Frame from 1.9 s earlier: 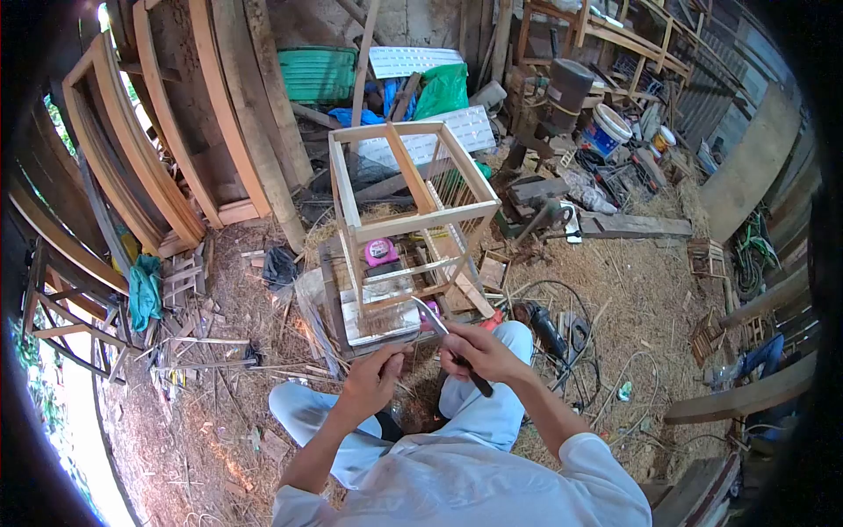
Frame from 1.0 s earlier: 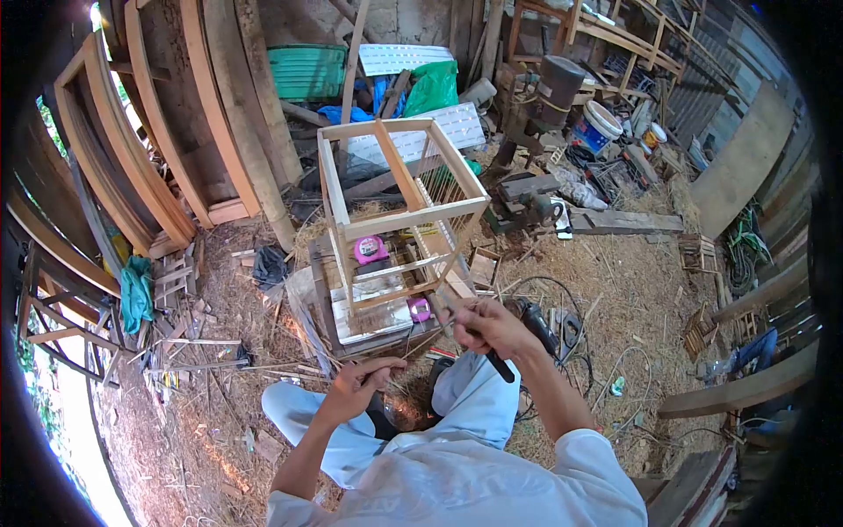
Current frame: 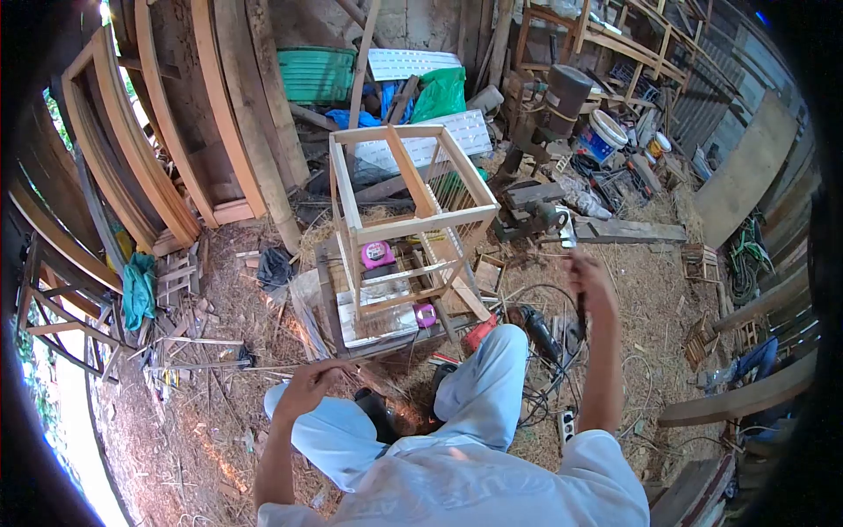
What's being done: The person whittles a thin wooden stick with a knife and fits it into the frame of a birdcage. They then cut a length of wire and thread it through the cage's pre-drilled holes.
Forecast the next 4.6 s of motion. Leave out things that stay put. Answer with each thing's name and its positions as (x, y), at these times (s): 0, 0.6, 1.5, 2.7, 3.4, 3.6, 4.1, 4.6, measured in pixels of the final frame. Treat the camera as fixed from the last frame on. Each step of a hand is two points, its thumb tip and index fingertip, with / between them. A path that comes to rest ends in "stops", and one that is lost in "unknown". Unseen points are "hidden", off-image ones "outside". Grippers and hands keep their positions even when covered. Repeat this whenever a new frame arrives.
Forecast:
knife with black handle: (578, 283) (500, 316) (471, 314) (428, 333) (497, 289) (534, 265) (489, 298) (458, 291)
thin wooden stick: (375, 353) (410, 350) (415, 306) (415, 336) (405, 355) (396, 360) (408, 340) (405, 308)
left hand: (338, 370)/(349, 363) (373, 373)/(383, 367) (384, 330)/(386, 323) (391, 355)/(398, 353) (363, 382)/(370, 380) (365, 388)/(373, 385) (366, 380)/(372, 377) (385, 337)/(383, 326)
right hand: (576, 246)/(564, 255) (489, 286)/(477, 300) (461, 313)/(444, 281) (422, 327)/(411, 328) (487, 280)/(483, 287) (523, 253)/(517, 261) (469, 268)/(460, 267) (437, 260)/(434, 263)

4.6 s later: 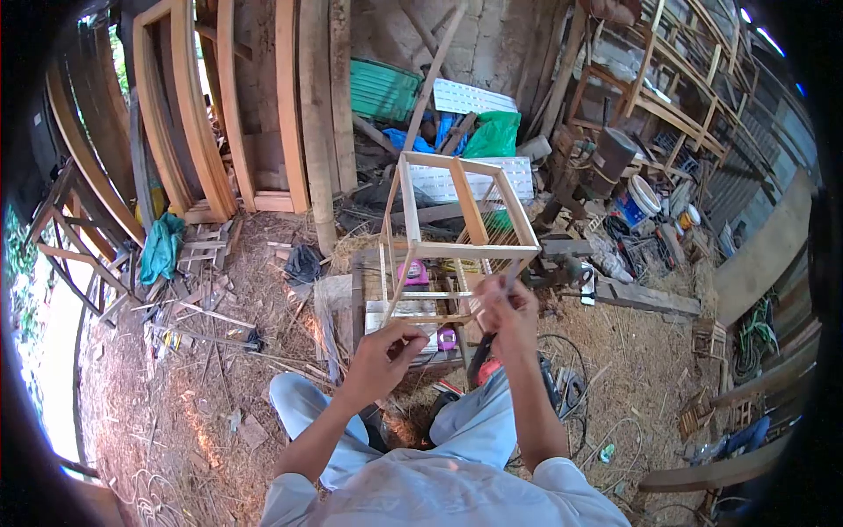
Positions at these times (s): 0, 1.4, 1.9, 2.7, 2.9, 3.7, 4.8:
knife with black handle: (497, 314) (496, 350) (509, 355) (464, 368) (502, 352) (477, 373) (446, 376)
thin wooden stick: (445, 320) (404, 351) (430, 358) (436, 366) (423, 372) (442, 368) (428, 367)
left hand: (421, 342)/(421, 333) (347, 348)/(342, 326) (381, 365)/(384, 362) (411, 379)/(411, 373) (394, 387)/(394, 384) (422, 382)/(421, 378) (409, 372)/(411, 368)
right hand: (485, 283)/(480, 285) (471, 348)/(476, 344) (500, 347)/(506, 322) (457, 352)/(443, 355) (495, 333)/(487, 335) (466, 350)/(454, 357) (435, 366)/(419, 358)

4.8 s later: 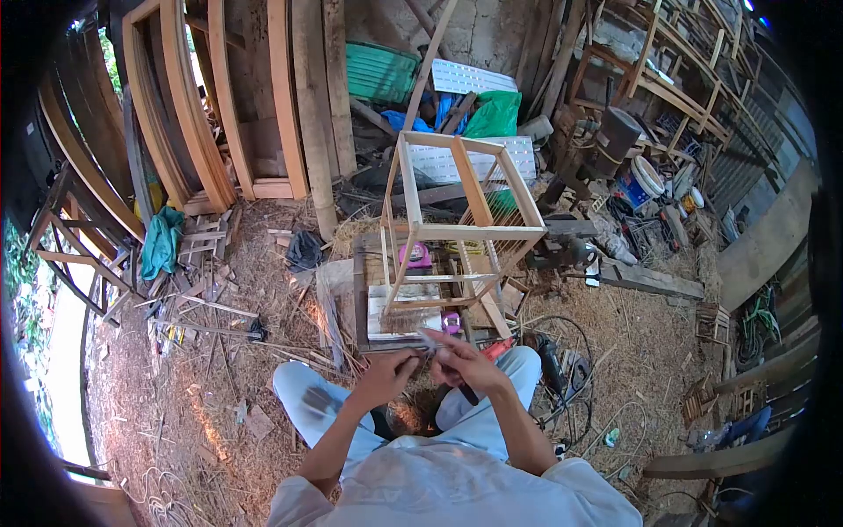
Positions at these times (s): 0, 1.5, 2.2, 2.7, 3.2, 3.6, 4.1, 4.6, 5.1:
knife with black handle: (450, 362) (485, 326) (441, 355) (494, 328) (448, 367) (499, 340) (482, 340) (461, 352) (455, 363)
thin wooden stick: (432, 353) (430, 344) (428, 346) (434, 340) (444, 357) (442, 330) (454, 349) (456, 352) (459, 359)
left hand: (413, 359)/(415, 355) (399, 350)/(398, 343) (415, 350)/(413, 342) (397, 348)/(397, 345) (430, 375)/(436, 367) (413, 360)/(419, 364) (430, 373)/(434, 372) (435, 373)/(443, 369) (432, 369)/(444, 372)
right hand: (439, 352)/(423, 344) (476, 310)/(464, 313) (433, 345)/(419, 334) (481, 306)/(474, 294) (440, 364)/(450, 341) (484, 329)/(489, 314) (469, 336)/(467, 336) (455, 351)/(459, 355) (452, 362)/(454, 362)

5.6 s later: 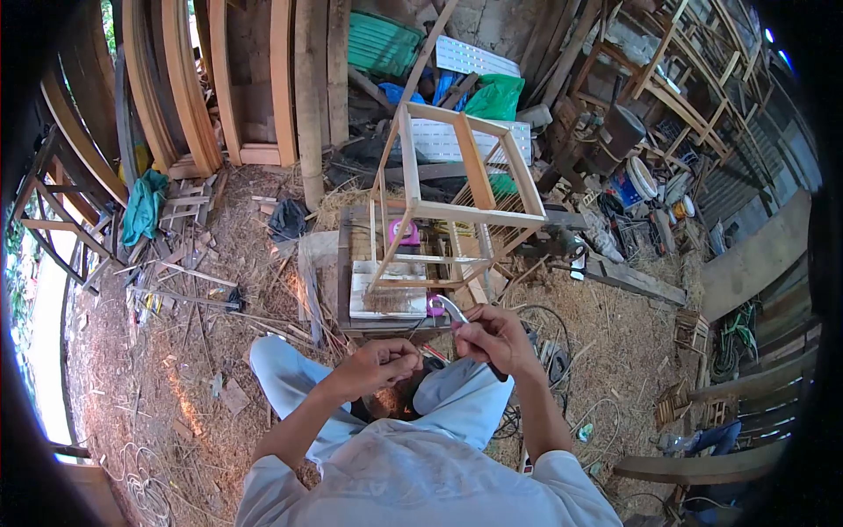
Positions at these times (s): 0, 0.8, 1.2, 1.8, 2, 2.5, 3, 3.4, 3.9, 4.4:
knife with black handle: (472, 336) (476, 331) (531, 307) (454, 351) (463, 347) (564, 309) (436, 340) (483, 321) (479, 328) (470, 338)
thin wooden stick: (441, 335) (447, 332) (438, 327) (442, 343) (443, 344) (412, 334) (419, 320) (429, 323) (438, 323) (443, 331)
left hand: (419, 355)/(420, 363) (420, 348)/(423, 349) (405, 339)/(408, 342) (420, 356)/(421, 346) (417, 357)/(421, 349) (373, 353)/(376, 343) (402, 326)/(402, 322) (386, 337)/(394, 326) (412, 334)/(412, 329) (423, 341)/(425, 336)
right hand: (462, 326)/(456, 324) (463, 331)/(455, 318) (534, 288)/(523, 301) (442, 339)/(427, 340) (451, 337)/(439, 341) (563, 284)/(552, 284) (432, 314)/(413, 303) (473, 295)/(458, 307) (464, 307)/(450, 312) (453, 322)/(439, 328)

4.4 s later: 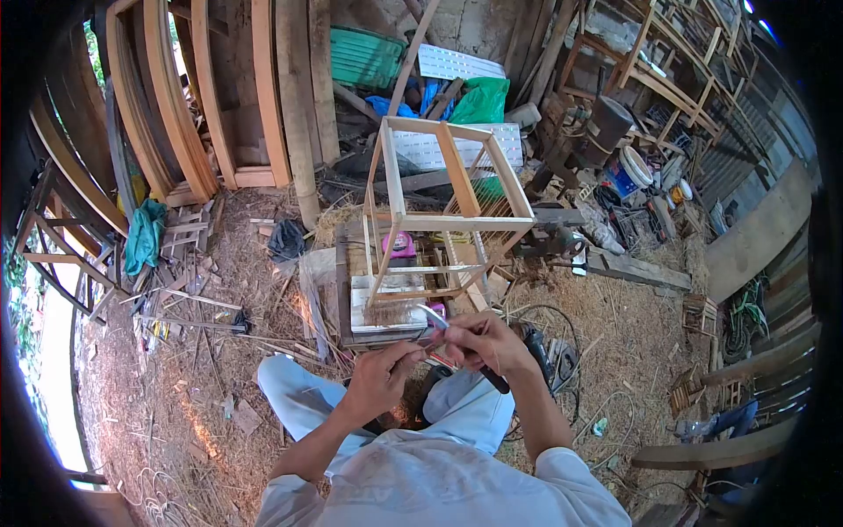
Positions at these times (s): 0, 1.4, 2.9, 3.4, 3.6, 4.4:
knife with black handle: (465, 347) (457, 346) (498, 325) (475, 325) (466, 326) (542, 300)
thin wooden stick: (439, 341) (433, 344) (425, 349) (412, 337) (421, 334) (387, 340)
left hand: (419, 352)/(421, 346) (410, 356)/(411, 364) (388, 364)/(392, 358) (372, 349)/(374, 341) (392, 362)/(396, 356) (349, 354)/(350, 350)
right hand: (447, 331)/(434, 339) (444, 330)/(432, 342) (487, 310)/(481, 309) (468, 295)/(451, 288) (454, 299)/(439, 305) (533, 280)/(521, 275)

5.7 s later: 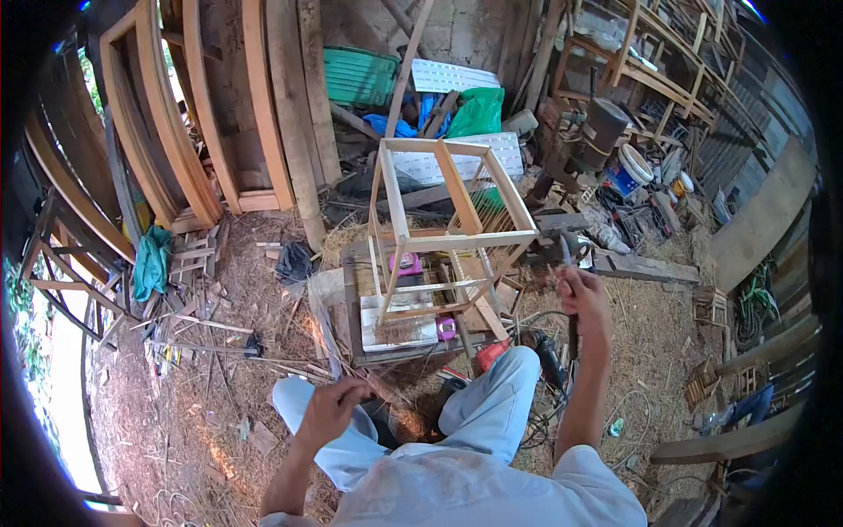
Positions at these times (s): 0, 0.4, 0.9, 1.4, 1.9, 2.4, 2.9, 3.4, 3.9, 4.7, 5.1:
knife with black handle: (570, 296) (463, 354) (497, 341) (517, 322) (452, 370) (495, 335) (459, 378) (548, 306) (458, 370) (579, 310) (465, 376)
thin wooden stick: (402, 368) (425, 351) (441, 362) (406, 361) (406, 363) (412, 374) (426, 365) (398, 371) (421, 353) (400, 378) (424, 373)
left hand: (360, 387)/(364, 383) (396, 367)/(397, 359) (405, 389)/(410, 380) (364, 376)/(367, 371) (375, 368)/(376, 363) (375, 392)/(380, 387) (406, 376)/(409, 369) (361, 392)/(367, 389) (396, 363)/(397, 355) (365, 386)/(367, 382) (405, 384)/(409, 379)
right hand: (566, 266)/(555, 270) (452, 328)/(434, 317) (484, 321)/(472, 331) (503, 310)/(504, 309) (443, 341)/(424, 323) (487, 304)/(479, 319) (434, 349)/(416, 353) (542, 289)/(531, 291) (440, 348)/(429, 343) (568, 294)/(561, 286) (445, 352)/(428, 352)

